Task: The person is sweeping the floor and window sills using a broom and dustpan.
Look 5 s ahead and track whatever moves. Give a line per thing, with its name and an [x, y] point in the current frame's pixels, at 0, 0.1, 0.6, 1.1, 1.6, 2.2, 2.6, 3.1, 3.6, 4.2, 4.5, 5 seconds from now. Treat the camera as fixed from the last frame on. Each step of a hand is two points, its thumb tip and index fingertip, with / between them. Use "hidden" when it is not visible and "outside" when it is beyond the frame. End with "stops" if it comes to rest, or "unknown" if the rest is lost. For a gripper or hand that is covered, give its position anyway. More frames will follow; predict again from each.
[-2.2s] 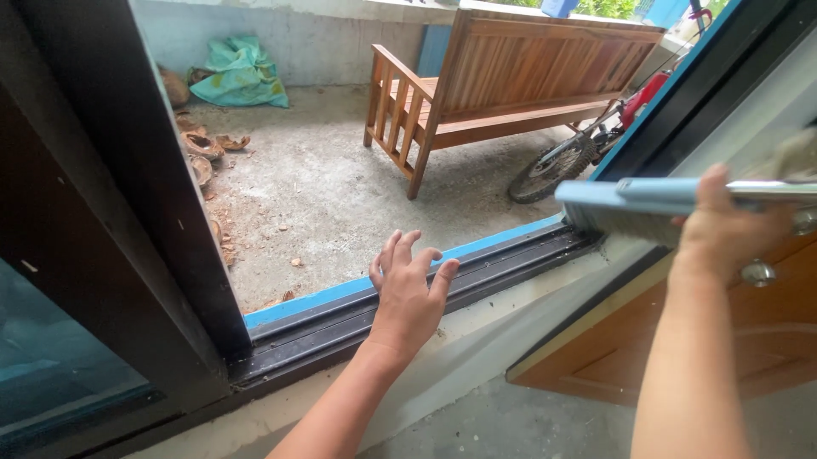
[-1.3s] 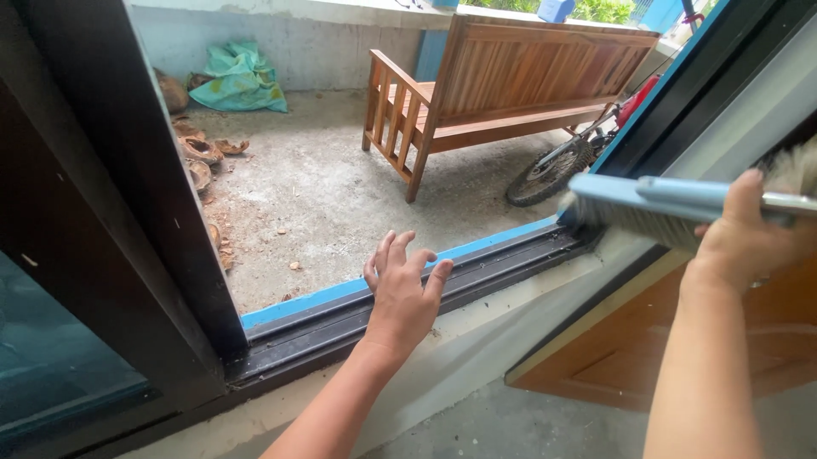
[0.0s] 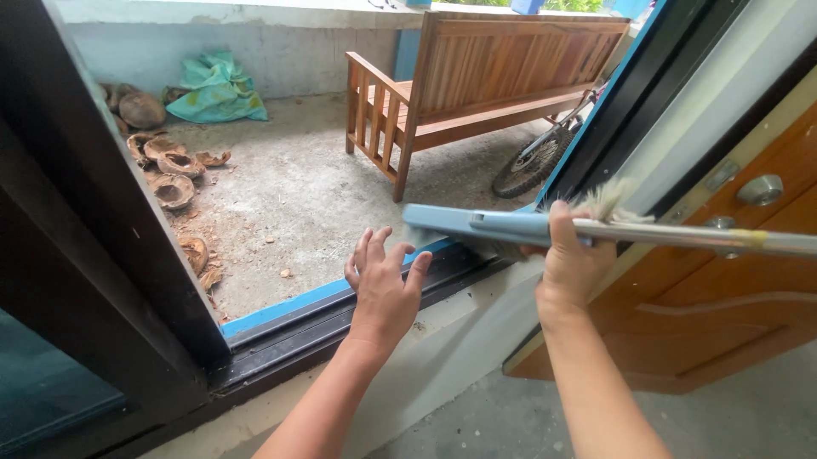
blue broom with metal handle: [530, 229] [542, 213] [548, 244] [529, 264] [645, 278] [594, 229] [639, 215] [648, 219] [645, 236] [607, 221] [612, 224] [586, 229]
left hand: [429, 258]/[416, 254] [428, 257]/[415, 253] [423, 255]/[410, 251] [406, 258]/[381, 236] [389, 253]/[368, 230] [390, 252]/[372, 235] [389, 252]/[374, 236] [386, 252]/[371, 236] [388, 253]/[372, 239] [388, 255]/[374, 243] [394, 254]/[381, 242] [394, 255]/[380, 241]
right hand: [562, 204]/[581, 215] [589, 191]/[607, 201] [579, 231]/[595, 241] [553, 254]/[562, 266] [689, 271]/[737, 275] [630, 199]/[658, 203] [685, 184]/[720, 182] [682, 203]/[712, 205] [695, 224]/[710, 234] [660, 201]/[671, 215] [663, 198]/[672, 213] [622, 218]/[626, 229]

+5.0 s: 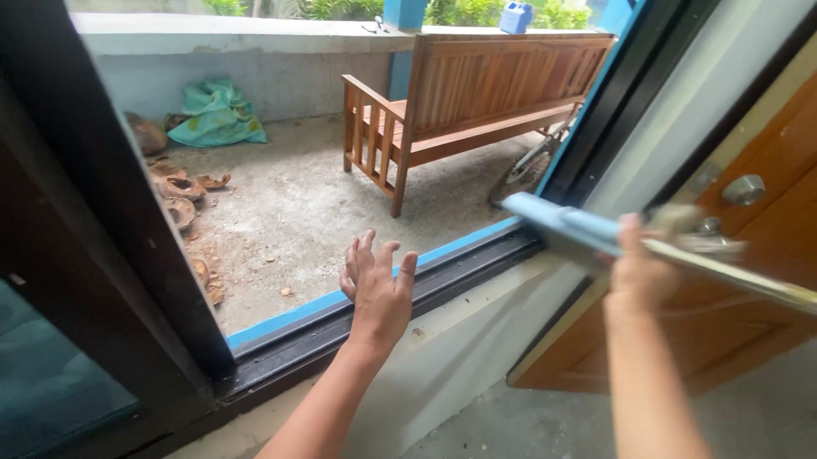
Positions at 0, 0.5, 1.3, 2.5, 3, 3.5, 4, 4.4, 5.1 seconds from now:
blue broom with metal handle: [594, 232] [580, 233] [506, 248] [441, 255] [428, 235] [391, 257] [385, 239] [452, 170] [349, 219]
left hand: [412, 258]/[398, 246] [407, 254]/[388, 238] [383, 259]/[358, 232] [406, 284]/[378, 244] [391, 289]/[358, 243] [346, 295]/[314, 246] [327, 314]/[287, 257] [259, 319]/[209, 255] [104, 330]/[38, 277]
right hand: [627, 220]/[633, 231] [609, 225]/[617, 233] [526, 240]/[532, 240] [472, 235]/[484, 238] [459, 210]/[477, 219] [434, 240]/[446, 238] [436, 214]/[451, 219] [486, 157]/[510, 154] [393, 180]/[423, 177]

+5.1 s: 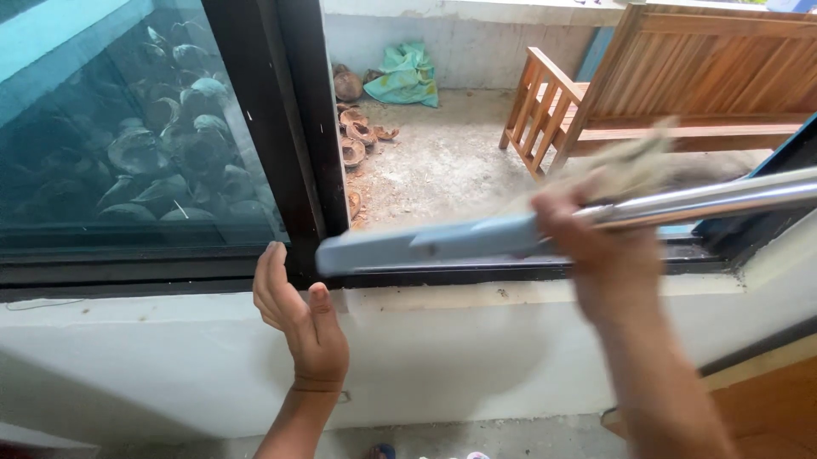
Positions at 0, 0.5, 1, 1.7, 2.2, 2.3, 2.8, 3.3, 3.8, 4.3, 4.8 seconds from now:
blue broom with metal handle: [498, 235] [550, 214] [665, 210] [735, 304] [745, 269] [737, 237] [721, 244] [664, 262] [578, 274] [593, 250] [539, 233]
left hand: [315, 290]/[279, 248] [351, 301]/[320, 260] [418, 307]/[387, 265] [482, 306]/[454, 264] [486, 303]/[461, 263] [489, 304]/[466, 264] [490, 300]/[469, 263] [486, 299]/[467, 261] [381, 274]/[342, 232] [320, 263]/[267, 245] [283, 286]/[243, 246]
right hand: [545, 204]/[574, 204] [595, 186]/[623, 192] [723, 192]/[763, 192] [801, 290]/outside [787, 265]/outside [789, 240]/outside [773, 244]/[799, 252] [699, 249]/[715, 254] [630, 274]/[641, 276] [632, 258]/[643, 273] [608, 234]/[626, 236]

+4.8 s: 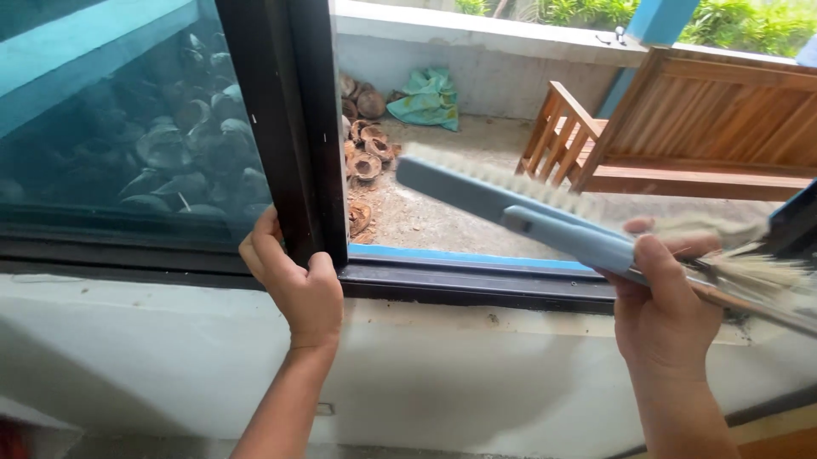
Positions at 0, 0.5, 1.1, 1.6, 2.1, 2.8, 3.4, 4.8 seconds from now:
blue broom with metal handle: [574, 236] [494, 275] [435, 345] [346, 382] [443, 186] [579, 243] [606, 246] outside
left hand: [311, 253]/[279, 209] [370, 308]/[364, 284] [436, 316]/[446, 331] [332, 345]/[351, 358] [331, 336]/[355, 355] [376, 341]/[391, 355] [423, 353]/[437, 364] [433, 372]/[445, 387]
right hand: [650, 246]/[669, 251] [538, 269]/[551, 275] [496, 375]/[498, 358] outside [509, 391]/[509, 346] [620, 416]/[645, 383] [634, 392]/[648, 362] outside

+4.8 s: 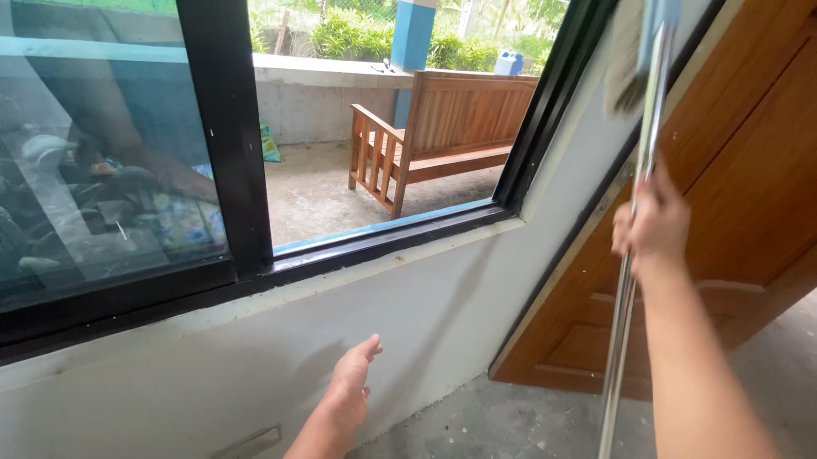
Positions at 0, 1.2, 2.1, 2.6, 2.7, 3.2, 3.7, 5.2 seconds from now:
blue broom with metal handle: [651, 83] [523, 265] [399, 239] [402, 203] [379, 208] [309, 166] [341, 150] [43, 307]
black-framed sliding window panel: [121, 153] [121, 153] [121, 153] [121, 153] [121, 153] [121, 153] [121, 153] outside
left hand: [373, 339]/[384, 349] [382, 341]/[389, 349] [360, 304]/[369, 311] [356, 286]/[367, 297] [345, 278]/[361, 290] [262, 255]/[285, 269] [278, 207]/[273, 216] [161, 279]/[167, 284]
right hand: [644, 178]/[637, 161] [590, 363]/[587, 347] [530, 353]/[510, 342] [495, 291]/[475, 282] [471, 299]/[451, 289] [411, 266]/[390, 271] [429, 289]/[422, 272] [207, 87]/[204, 87]

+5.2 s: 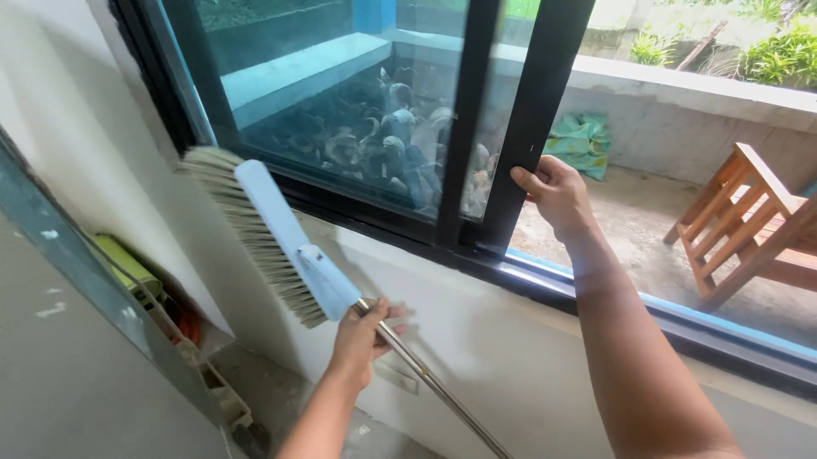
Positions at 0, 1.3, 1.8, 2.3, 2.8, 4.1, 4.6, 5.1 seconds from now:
blue broom with metal handle: [319, 274] [392, 300] [369, 303] [382, 308] [391, 277] [299, 266] [263, 247] [197, 145]
black-framed sliding window panel: [383, 102] [674, 161] [649, 156] [682, 147] [611, 114] [611, 114] [611, 114] hidden
left hand: [382, 300]/[386, 304] [455, 339]/[455, 345] [432, 340]/[432, 347] [449, 340]/[448, 345] [448, 322]/[447, 327] [369, 299]/[371, 306] [334, 279]/[335, 280] [263, 190]/[262, 193]
right hand: [515, 169]/[516, 166] [790, 220]/[772, 222] outside outside [491, 214]/[495, 213] [388, 222]/[383, 203] [307, 223]/[303, 220] [182, 18]/[176, 11]

